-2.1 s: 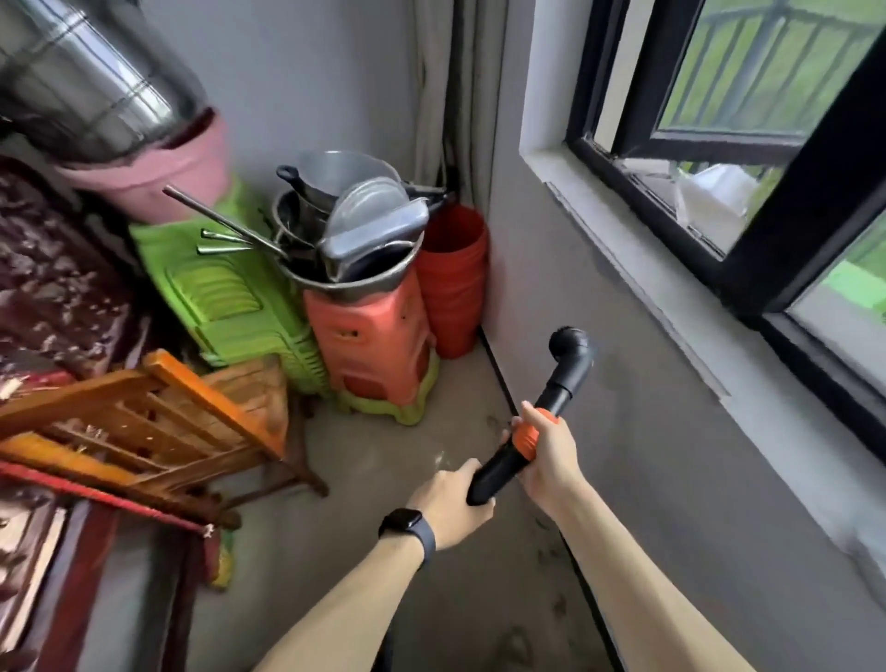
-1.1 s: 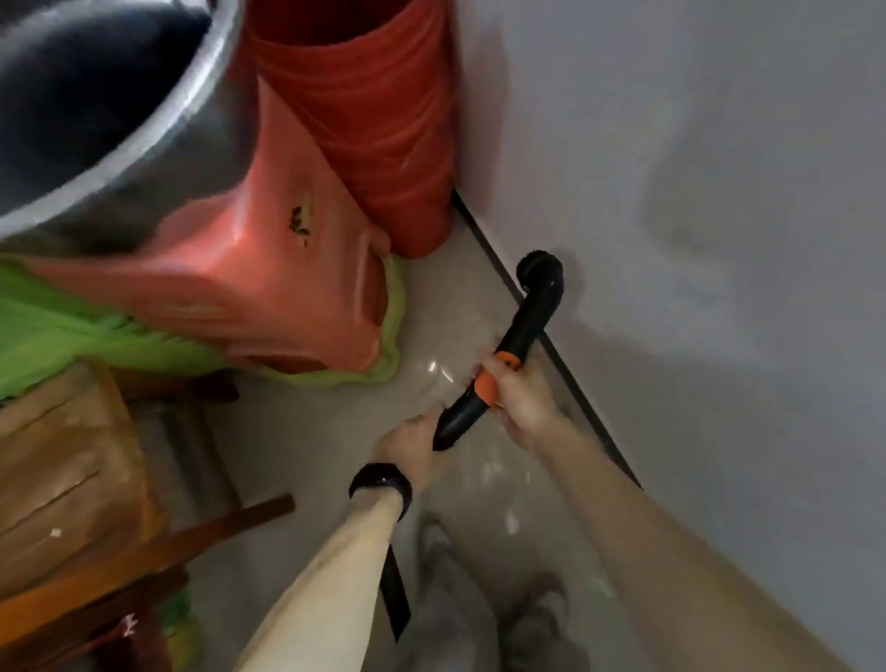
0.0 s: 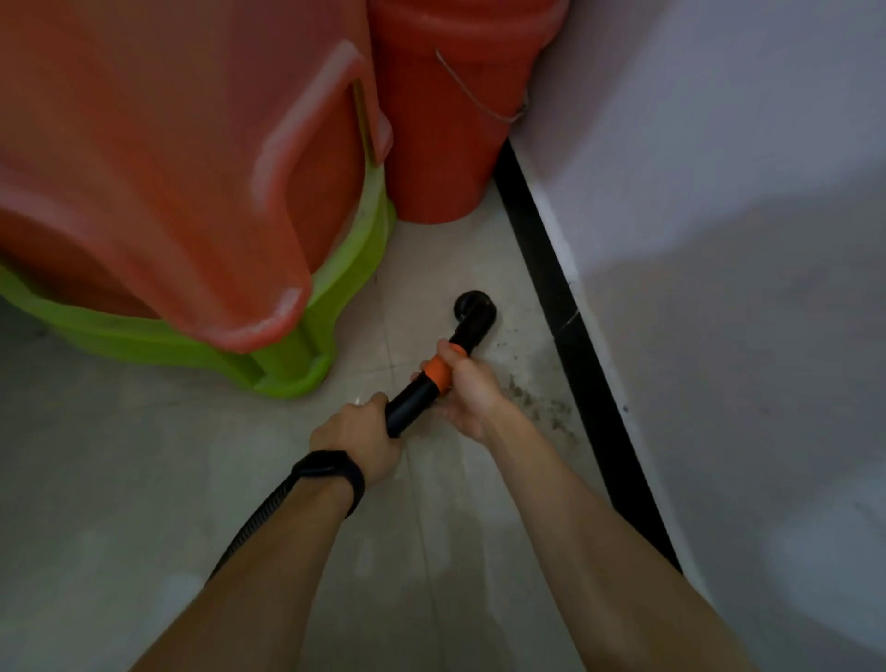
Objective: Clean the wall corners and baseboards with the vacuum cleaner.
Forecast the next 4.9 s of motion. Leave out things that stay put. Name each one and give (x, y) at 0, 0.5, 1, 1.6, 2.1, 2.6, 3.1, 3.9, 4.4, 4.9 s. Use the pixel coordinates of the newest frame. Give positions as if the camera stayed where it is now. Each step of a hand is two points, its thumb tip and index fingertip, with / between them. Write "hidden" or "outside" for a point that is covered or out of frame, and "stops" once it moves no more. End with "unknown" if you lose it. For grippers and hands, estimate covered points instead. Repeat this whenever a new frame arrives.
black vacuum hose with orange collar and brush nozzle: (440, 370) (481, 356) (481, 345) (375, 330) (412, 388) (463, 387) (488, 375) (427, 413) (469, 404) (499, 407)
left hand: (391, 429)/(385, 414) (435, 408)/(439, 399) (434, 396)/(449, 388) (354, 400)/(349, 389) (352, 456)/(366, 444) (403, 442)/(419, 429) (431, 453)/(438, 437) (363, 481)/(361, 478) (406, 464)/(411, 462) (426, 462)/(431, 463)
right hand: (436, 343)/(432, 355) (480, 331)/(479, 341) (476, 327)/(477, 332) (371, 309)/(369, 312) (415, 372)/(414, 376) (455, 376)/(458, 378) (478, 362)/(486, 372) (425, 391)/(423, 398) (469, 381)/(464, 392) (499, 381)/(480, 398)

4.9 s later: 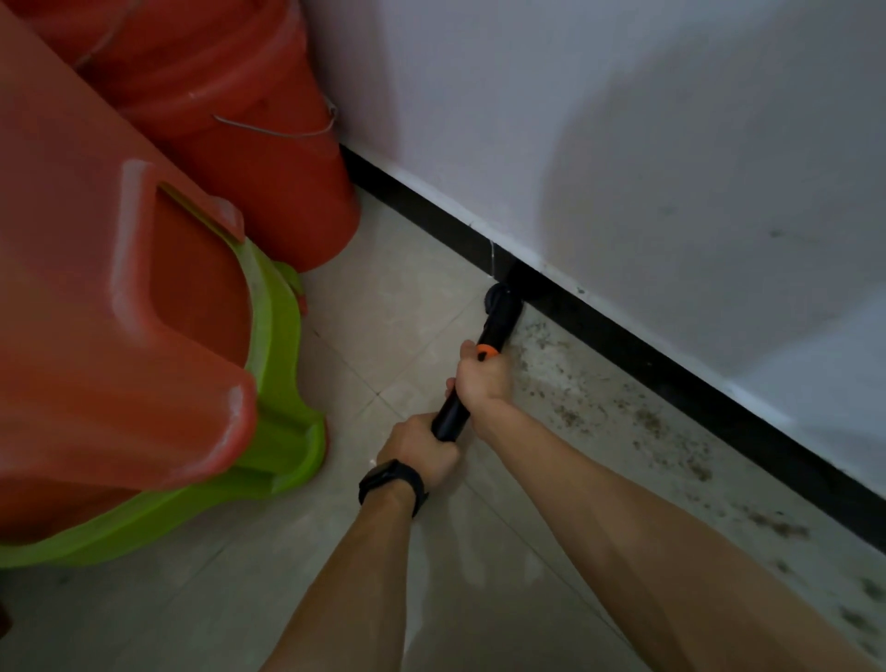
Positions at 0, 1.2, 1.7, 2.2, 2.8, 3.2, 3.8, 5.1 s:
black vacuum hose with orange collar and brush nozzle: (479, 362) (437, 510) (447, 427) (444, 478) (492, 440) (509, 416) (514, 403) (476, 519)
left hand: (450, 448)/(456, 446) (433, 626)/(432, 618) (436, 507)/(430, 490) (423, 585)/(424, 584) (472, 532)/(474, 522) (485, 503)/(487, 492) (479, 485)/(480, 479) (440, 632)/(428, 591)
right hand: (467, 342)/(461, 365) (427, 479)/(430, 475) (420, 401)/(424, 405) (422, 467)/(431, 469) (468, 436)/(479, 438) (483, 410)/(494, 411) (489, 399)/(501, 399) (456, 500)/(472, 501)

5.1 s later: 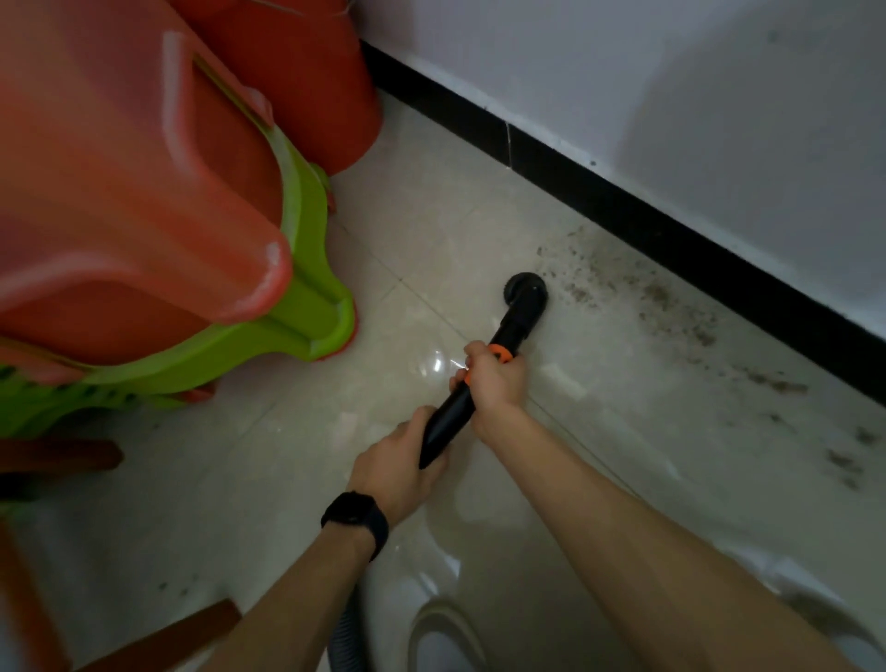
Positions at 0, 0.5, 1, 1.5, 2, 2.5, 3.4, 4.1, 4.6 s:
black vacuum hose with orange collar and brush nozzle: (483, 366) (512, 343) (531, 313) (525, 286) (490, 372) (521, 368) (564, 326) (499, 380) (537, 394)
left hand: (449, 448)/(440, 418) (488, 419)/(473, 390) (495, 382)/(485, 356) (500, 353)/(489, 332) (453, 444)/(446, 413) (483, 443)/(473, 407) (525, 393)/(514, 363) (462, 448)/(454, 417) (492, 457)/(484, 419)
right hand: (466, 354)/(481, 355) (493, 331)/(504, 332) (511, 301)/(524, 297) (509, 273)/(517, 272) (474, 359)/(488, 357) (504, 357)/(515, 351) (545, 314)/(555, 312) (486, 358)/(498, 353) (524, 371)/(537, 368)

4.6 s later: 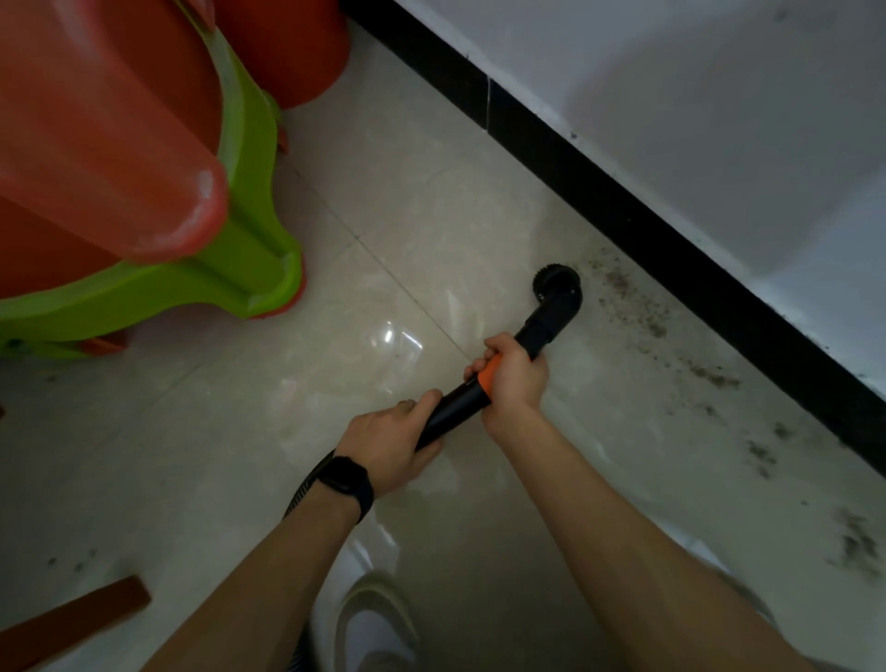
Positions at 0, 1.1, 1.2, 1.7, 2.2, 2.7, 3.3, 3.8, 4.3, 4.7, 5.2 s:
black vacuum hose with orange collar and brush nozzle: (493, 373) (536, 312) (531, 307) (483, 373) (546, 338) (543, 320) (482, 389) (555, 400) (564, 372) (551, 337) (505, 388)
left hand: (441, 435)/(436, 395) (492, 377)/(482, 347) (489, 372)/(480, 346) (428, 431)/(422, 402) (494, 400)/(486, 369) (496, 386)/(487, 363) (424, 450)/(417, 426) (498, 462)/(488, 426) (515, 436)/(504, 406) (505, 403)/(501, 383) (446, 441)/(439, 419)
right hand: (482, 349)/(495, 346) (521, 289)/(533, 286) (516, 285)/(530, 282) (476, 345)/(489, 343) (536, 313)/(551, 313) (532, 295)/(544, 294) (479, 359)/(493, 359) (549, 371)/(567, 371) (559, 344)/(571, 341) (549, 308)/(558, 305) (512, 353)/(524, 355)

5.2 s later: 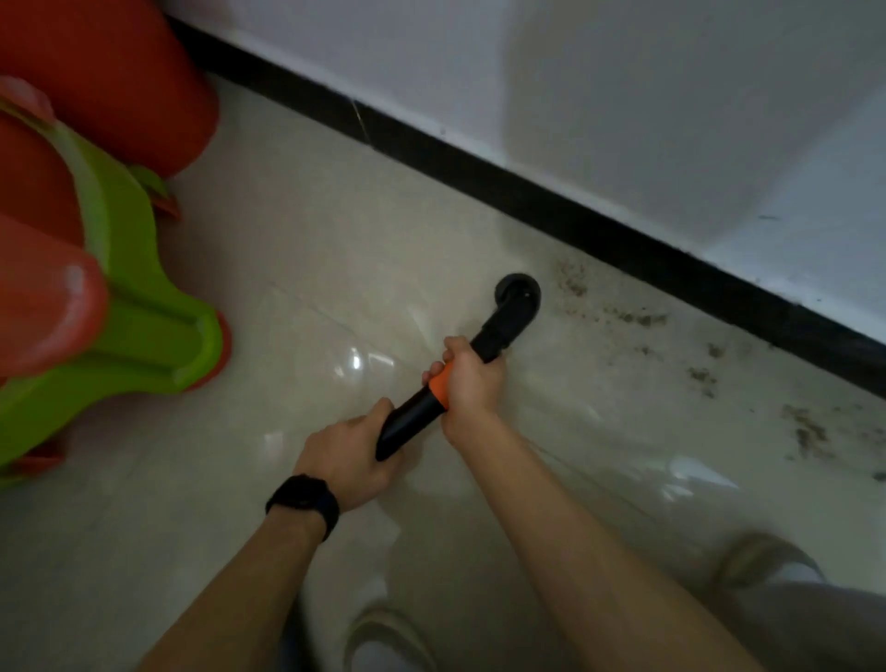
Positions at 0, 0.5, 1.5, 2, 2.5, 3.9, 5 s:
black vacuum hose with orange collar and brush nozzle: (444, 384) (487, 423) (522, 348) (514, 340) (474, 418) (563, 362) (529, 462)
left hand: (400, 451)/(386, 433) (442, 488)/(430, 458) (480, 417)/(469, 387) (469, 405)/(459, 379) (420, 478)/(410, 450) (506, 419)/(501, 387) (471, 518)/(461, 482)
right hand: (443, 348)/(455, 346) (481, 389)/(495, 387) (509, 320)/(522, 315) (504, 311)/(516, 308) (476, 384)/(492, 380) (553, 332)/(570, 332) (529, 414)/(542, 423)

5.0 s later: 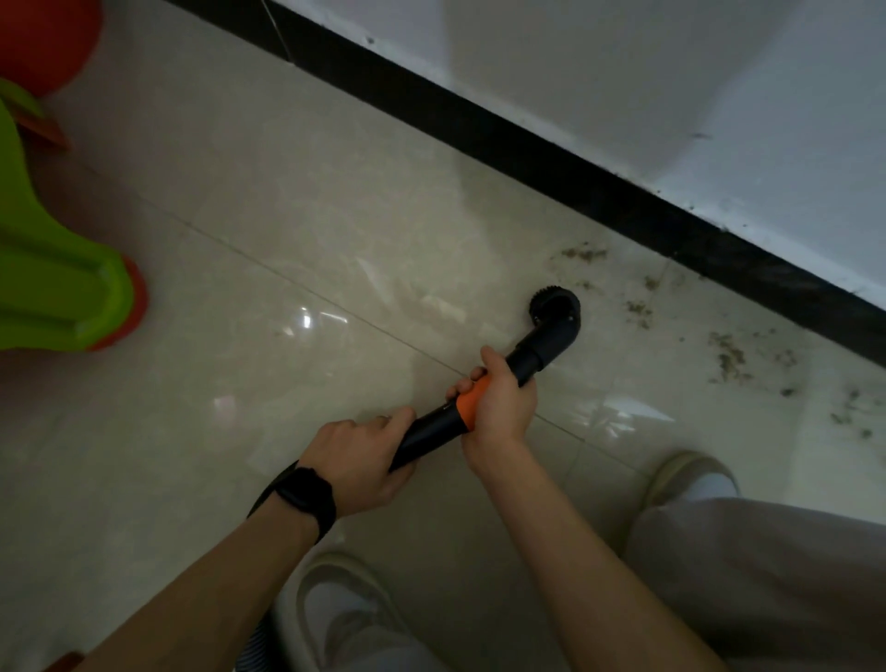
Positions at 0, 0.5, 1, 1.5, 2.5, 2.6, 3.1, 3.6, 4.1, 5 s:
black vacuum hose with orange collar and brush nozzle: (473, 402) (473, 375) (497, 347) (493, 302) (473, 454) (486, 441) (501, 395) (518, 371) (547, 329) (446, 411)
left hand: (417, 459)/(407, 426) (425, 434)/(412, 403) (446, 405)/(434, 376) (448, 368)/(435, 339) (409, 513)/(403, 476) (419, 501)/(414, 466) (439, 451)/(431, 418) (460, 425)/(455, 391) (481, 379)/(478, 348) (381, 465)/(373, 432)
right hand: (473, 355)/(487, 362) (468, 334)/(484, 335) (490, 306)/(502, 310) (485, 267)/(497, 270) (473, 407)/(486, 416) (486, 397)/(499, 406) (495, 352)/(509, 358) (511, 327)/(523, 334) (538, 289)/(550, 294) (451, 369)/(461, 376)

